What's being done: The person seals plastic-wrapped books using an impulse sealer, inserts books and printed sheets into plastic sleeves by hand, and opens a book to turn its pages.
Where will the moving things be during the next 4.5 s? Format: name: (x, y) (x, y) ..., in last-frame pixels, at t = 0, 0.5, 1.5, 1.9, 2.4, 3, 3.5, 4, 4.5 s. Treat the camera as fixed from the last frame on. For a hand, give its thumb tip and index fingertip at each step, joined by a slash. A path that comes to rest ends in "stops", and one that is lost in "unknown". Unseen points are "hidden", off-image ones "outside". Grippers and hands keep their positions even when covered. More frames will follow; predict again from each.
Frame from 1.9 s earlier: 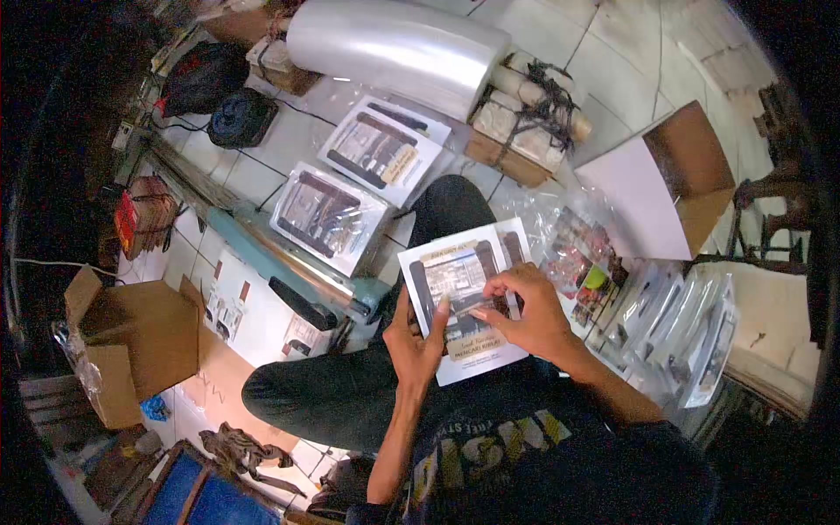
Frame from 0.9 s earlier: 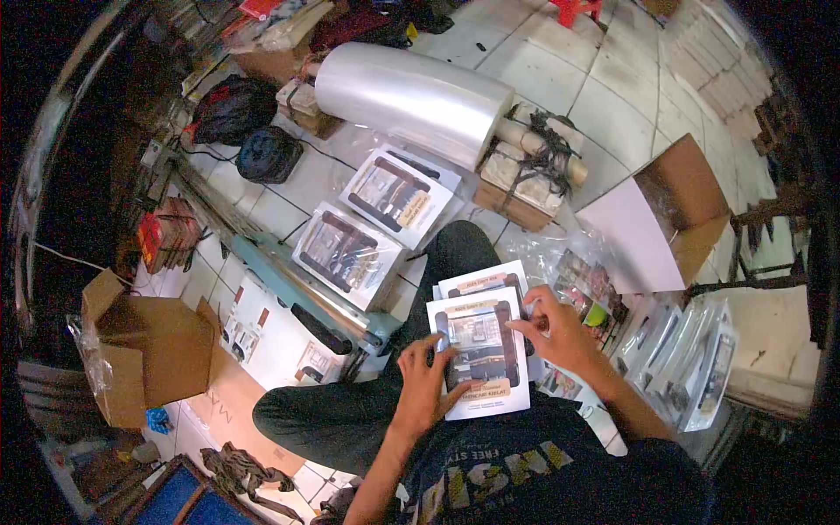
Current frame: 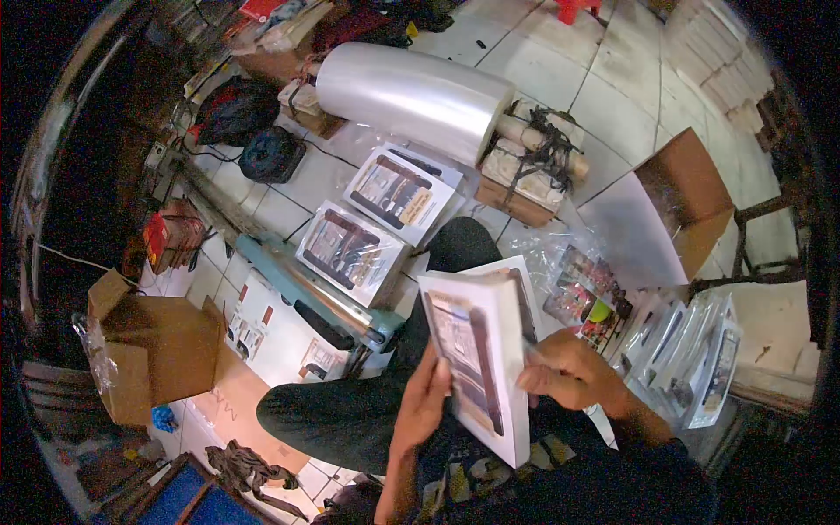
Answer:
white paperback book with picture cover: (475, 365) (438, 363) (449, 388) (457, 392) (470, 379) (408, 388) (388, 368) (311, 374) (268, 391)
clear plastic book wrapper: (475, 365) (435, 362) (447, 385) (452, 390) (462, 378) (418, 397) (418, 396) (401, 415) (555, 254)
left hand: (446, 361)/(440, 332) (426, 371)/(428, 361) (442, 367)/(430, 358) (442, 370)/(425, 357) (458, 374)/(436, 359) (361, 396)/(349, 376) (354, 377)/(337, 356) (262, 400)/(256, 389) (240, 410)/(244, 394)
right hand: (512, 376)/(517, 385) (468, 331)/(460, 330) (452, 356)/(432, 331) (454, 340)/(440, 324) (463, 328)/(448, 308) (530, 290)/(516, 251) (441, 406)/(435, 390) (426, 434)/(407, 422) (543, 270)/(550, 222)

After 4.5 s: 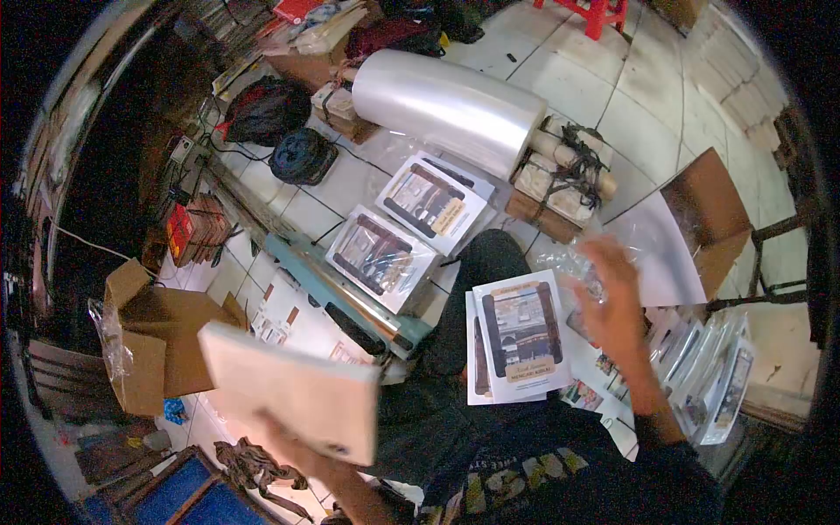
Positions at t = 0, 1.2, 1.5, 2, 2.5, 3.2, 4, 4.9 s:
white paperback book with picture cover: (291, 391) (442, 192) stops
white paperback book with picture cover: (521, 335) (519, 333) (520, 334) (519, 332) (514, 346) (532, 374) (471, 364) (441, 382)
clear plastic book wrapper: (521, 335) (519, 333) (520, 334) (519, 332) (514, 342) (542, 369) (498, 336) (574, 272)
left hand: (265, 408)/(268, 393) (515, 358)/(458, 314) (524, 371)/(474, 323) (528, 373)/(480, 325) (498, 346)/(461, 309) (503, 364)/(497, 348) (471, 416)/(458, 399) (382, 417)/(366, 399)
right hand: (576, 284)/(585, 238) (558, 285)/(571, 262) (545, 348)/(546, 321) (526, 326)/(546, 302) (534, 337)/(521, 322) (562, 301)/(537, 316) (517, 323)/(515, 328) (588, 332)/(576, 246)

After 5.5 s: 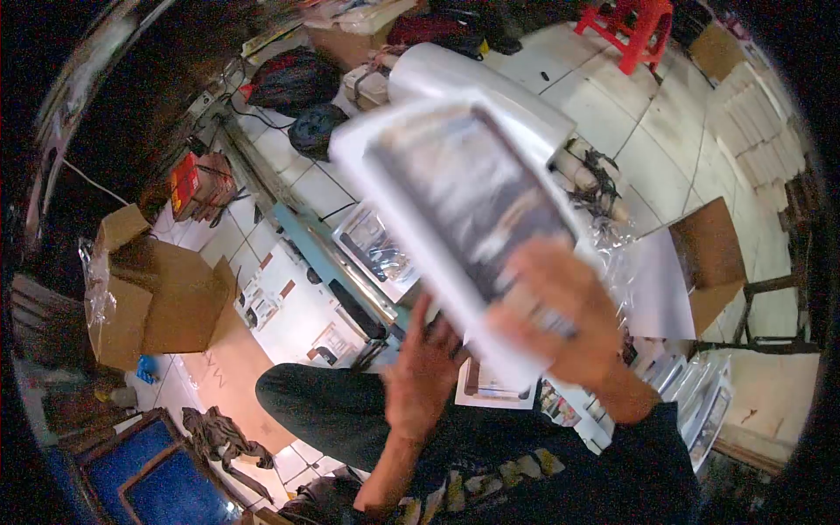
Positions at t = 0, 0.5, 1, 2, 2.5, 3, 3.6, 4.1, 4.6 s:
white paperback book with picture cover: (466, 226) (377, 245) (324, 303) (310, 274) (309, 272) (320, 280) (329, 261) (339, 252) (337, 283)
left hand: (378, 351)/(437, 298) (309, 248)/(330, 221) (300, 282)/(334, 252) (264, 320)/(307, 273) (259, 328)/(266, 300) (266, 345)/(269, 317) (281, 321)/(286, 296) (291, 309)/(298, 285) (285, 348)/(282, 321)
right hand: (508, 329)/(498, 306) (443, 247)/(426, 231) (376, 267)/(368, 248) (360, 280)/(369, 228) (472, 215)/(462, 176) (507, 225)/(491, 178) (509, 222)/(501, 170) (500, 216)/(495, 176) (516, 221)/(498, 181)

